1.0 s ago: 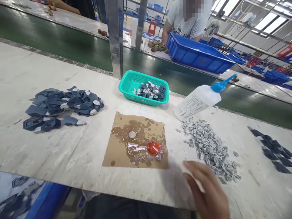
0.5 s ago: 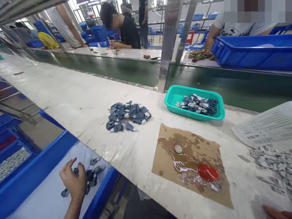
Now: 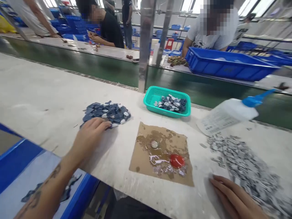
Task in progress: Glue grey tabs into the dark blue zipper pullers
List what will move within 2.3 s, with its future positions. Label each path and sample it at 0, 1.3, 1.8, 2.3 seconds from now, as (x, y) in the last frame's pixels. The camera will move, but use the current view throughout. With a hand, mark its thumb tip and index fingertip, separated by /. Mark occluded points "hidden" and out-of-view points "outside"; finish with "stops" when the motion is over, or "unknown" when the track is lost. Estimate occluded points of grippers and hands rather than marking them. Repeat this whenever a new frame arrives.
bunch of dark blue zipper pullers: (101, 124) hidden (152, 203) (143, 207)
small grey tab: hidden (208, 193) (209, 197) (183, 160)

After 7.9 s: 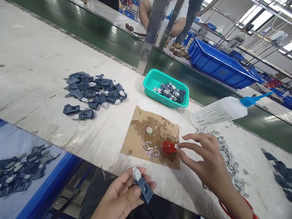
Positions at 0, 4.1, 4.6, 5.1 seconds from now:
bunch of dark blue zipper pullers: (79, 112) hidden hidden (149, 191)
small grey tab: hidden (196, 180) (177, 147) (189, 144)
right hand: (182, 148)/(180, 147) (203, 184)/(200, 181) (181, 148)/(179, 147) (191, 147)/(190, 143)

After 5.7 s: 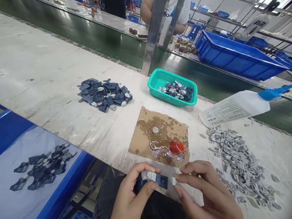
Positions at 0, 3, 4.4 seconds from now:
small grey tab: hidden (197, 167) (190, 150)
left hand: (156, 177)/(155, 174) (151, 173)/(141, 158) (158, 175)/(154, 165)
right hand: (181, 184)/(176, 180) (202, 172)/(202, 170) (190, 154)/(189, 153)

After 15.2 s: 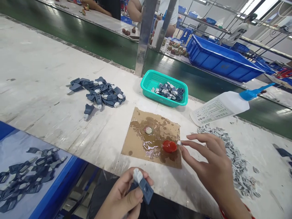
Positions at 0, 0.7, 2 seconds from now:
bunch of dark blue zipper pullers: (143, 186) (142, 179) hidden
small grey tab: (179, 143) (153, 178) hidden
left hand: (146, 184)/(148, 177) (150, 179)/(150, 173) unknown
right hand: (184, 145)/(183, 144) (162, 181)/(156, 179) (215, 181)/(205, 170)

